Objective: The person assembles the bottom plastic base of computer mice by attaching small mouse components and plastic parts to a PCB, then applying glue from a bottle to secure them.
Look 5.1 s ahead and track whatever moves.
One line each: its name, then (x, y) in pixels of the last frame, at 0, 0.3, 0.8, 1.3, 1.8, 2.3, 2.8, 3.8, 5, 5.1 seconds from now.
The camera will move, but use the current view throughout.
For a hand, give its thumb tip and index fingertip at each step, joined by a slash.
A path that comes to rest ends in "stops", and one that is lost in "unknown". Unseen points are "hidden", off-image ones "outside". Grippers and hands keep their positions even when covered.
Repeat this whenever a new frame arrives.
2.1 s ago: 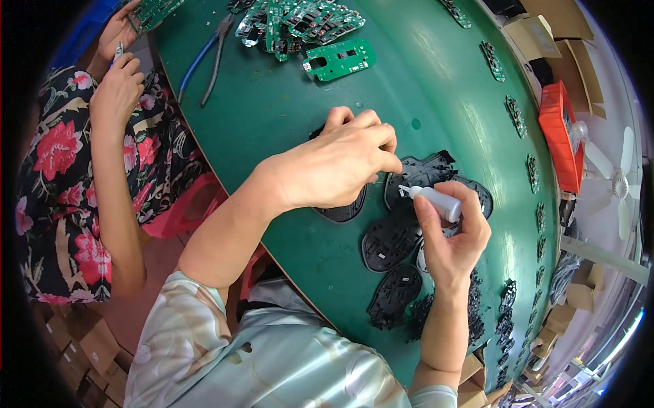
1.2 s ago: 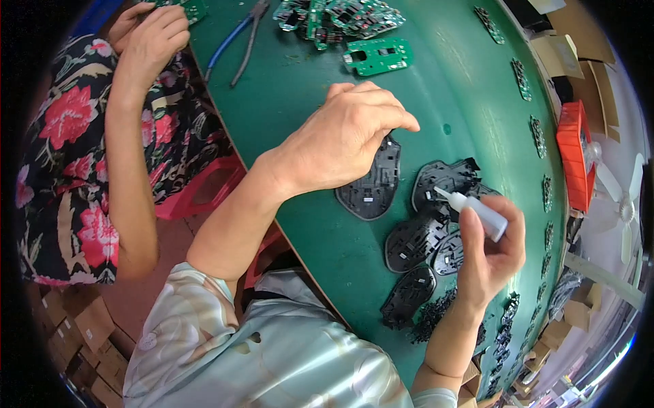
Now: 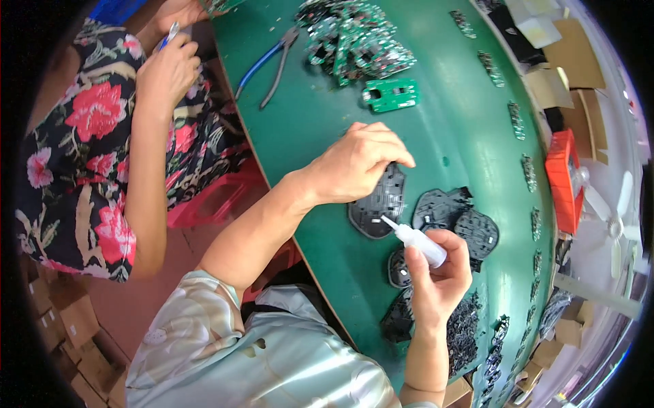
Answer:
small white glue bottle: (420, 245) (530, 243) hidden hidden (580, 386) hidden hidden (513, 368) (503, 355) (503, 355)
left hand: (389, 160)/(405, 165) (376, 153)/(389, 157) (381, 158)/(395, 162) (400, 174)/(411, 177) (437, 204)/(450, 208) (406, 219)/(417, 223) (403, 227)/(414, 231) (461, 251)/(469, 254) (456, 244)/(486, 216) (450, 248)/(485, 216)
right hand: (407, 248)/(428, 235) (538, 258)/(528, 221) unknown

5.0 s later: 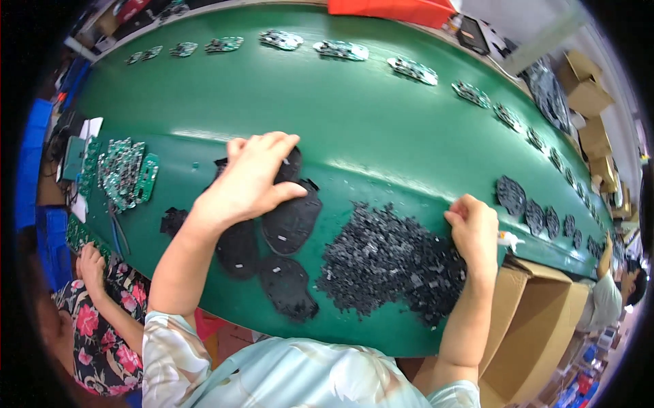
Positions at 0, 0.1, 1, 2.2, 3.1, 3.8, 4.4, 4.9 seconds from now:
black plastic mouse base: (286, 166) (284, 167) (313, 115) (419, 149) stops
tiny black plastic part: hidden hidden hidden hidden (390, 201) (424, 135) (424, 135) hidden
left hand: (294, 191)/(294, 137) (292, 200)/(293, 138) (289, 142)/(326, 76) (372, 206)/(377, 208) (381, 200)/(381, 193) (416, 132)/(411, 128) (409, 132)/(405, 126) (429, 139)/(413, 122)
right hand: (449, 213)/(455, 212) (451, 211)/(454, 210) (476, 168)/(478, 158) (436, 214)/(441, 210) (399, 207)/(400, 197) (430, 134)/(431, 131) stops

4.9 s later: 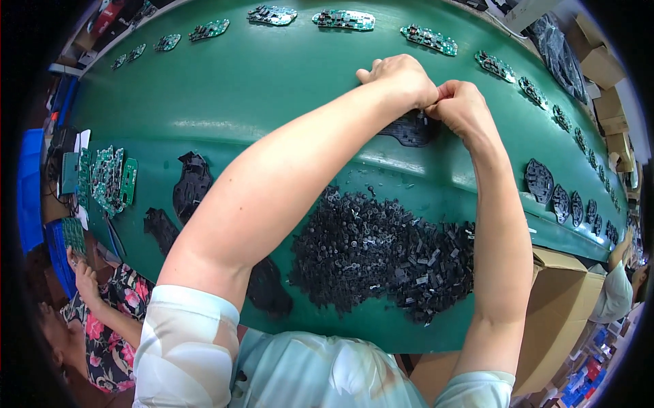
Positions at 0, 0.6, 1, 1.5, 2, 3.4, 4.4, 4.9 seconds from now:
black plastic mouse base: (409, 128) (409, 128) (409, 128) (409, 128) (420, 124) (431, 129) stops
black plastic mouse base: (261, 225) (261, 225) (261, 225) (261, 225) (261, 225) (254, 204) (328, 98) (328, 98)
left hand: (431, 111)/(411, 91) (415, 100)/(415, 94) (364, 98)/(361, 84) (316, 146)/(324, 130) (393, 144)/(409, 120) (271, 174)/(276, 163) (381, 183)/(402, 167) (369, 221)/(383, 213)
right hand: (428, 110)/(433, 103) (435, 112)/(438, 106) (468, 190)/(471, 181) (454, 224)/(459, 217) (458, 227)/(460, 214) (441, 116)/(443, 108) (469, 135)/(476, 127) (473, 245)/(475, 236)

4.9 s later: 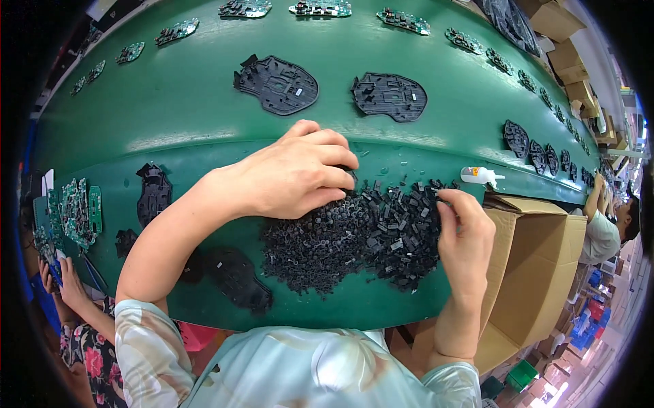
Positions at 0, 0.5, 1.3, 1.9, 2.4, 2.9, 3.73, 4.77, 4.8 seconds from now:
black plastic mouse base: (277, 85) (287, 87) (315, 93) stops
tiny black plastic part: hidden hidden hidden hidden (327, 134) (335, 109) (343, 84) (350, 87) (349, 87)
left hand: (335, 197)/(347, 187) (263, 82)/(276, 54) (315, 156)/(327, 149) (329, 155)/(331, 150) (317, 133)/(335, 142) (301, 128)/(327, 133) (329, 83)/(323, 82) (335, 86)/(331, 85) (335, 86)/(331, 85)
right hand: (444, 203)/(445, 195) (428, 196)/(429, 187) (421, 193)/(425, 183) (411, 188)/(416, 178) (332, 151)/(335, 125) (325, 148)/(322, 126) (350, 82)/(356, 70) (351, 91)/(356, 82) (351, 90)/(356, 82)

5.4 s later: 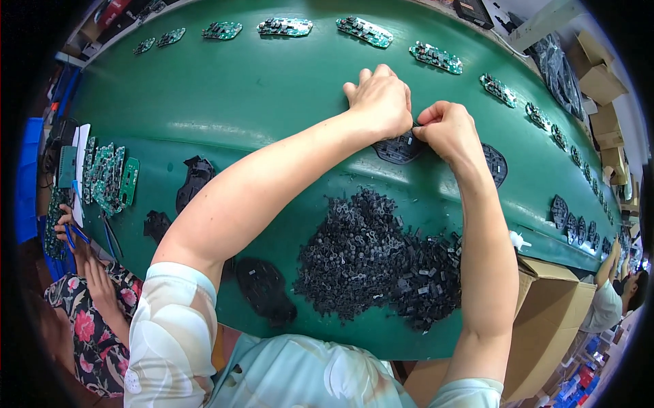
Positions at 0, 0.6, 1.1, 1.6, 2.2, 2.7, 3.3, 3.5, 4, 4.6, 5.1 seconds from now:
black plastic mouse base: (194, 181) (194, 181) (201, 192) (221, 152) (317, 105) (364, 117) stops
tiny black plastic part: hidden hidden hidden hidden hidden hidden hidden (330, 160) (333, 157) (375, 125) hidden
left hand: (401, 122)/(399, 116) (235, 144)/(243, 118) (203, 169)/(204, 152) (223, 112)/(218, 101) (304, 77)/(280, 75) (332, 150)/(333, 138) (328, 192)/(329, 187) (329, 159)/(326, 155) (330, 148)/(330, 149) (371, 120)/(370, 119) (365, 94)/(362, 90)
right hand: (420, 127)/(424, 123) (477, 191)/(478, 185) (462, 233)/(466, 234) (429, 125)/(433, 124) (421, 122)/(434, 110) (433, 123)/(431, 117) (427, 140)/(428, 130) (370, 174)/(378, 156) (341, 166)/(340, 156) (381, 125)/(383, 126) (382, 112)/(392, 101)

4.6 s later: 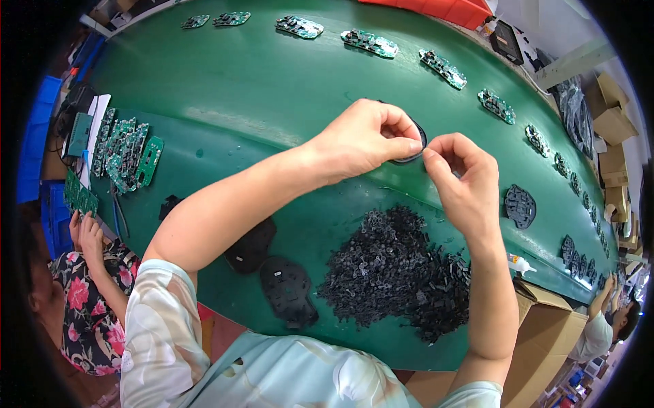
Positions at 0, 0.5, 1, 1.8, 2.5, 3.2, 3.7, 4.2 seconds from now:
left hand: (422, 144)/(419, 143) (409, 114)/(407, 110) (408, 120)/(406, 119) (410, 122)/(412, 123) (414, 124)/(415, 120) (416, 120)/(404, 115) (317, 296)/(326, 263) (268, 314)/(305, 279)
right hand: (430, 151)/(430, 152) (424, 135)/(433, 126) (421, 143)/(430, 128) (425, 146)/(435, 130) (430, 133)/(436, 130) (448, 137)/(454, 127) (446, 246)/(446, 236) (443, 249)/(440, 236)

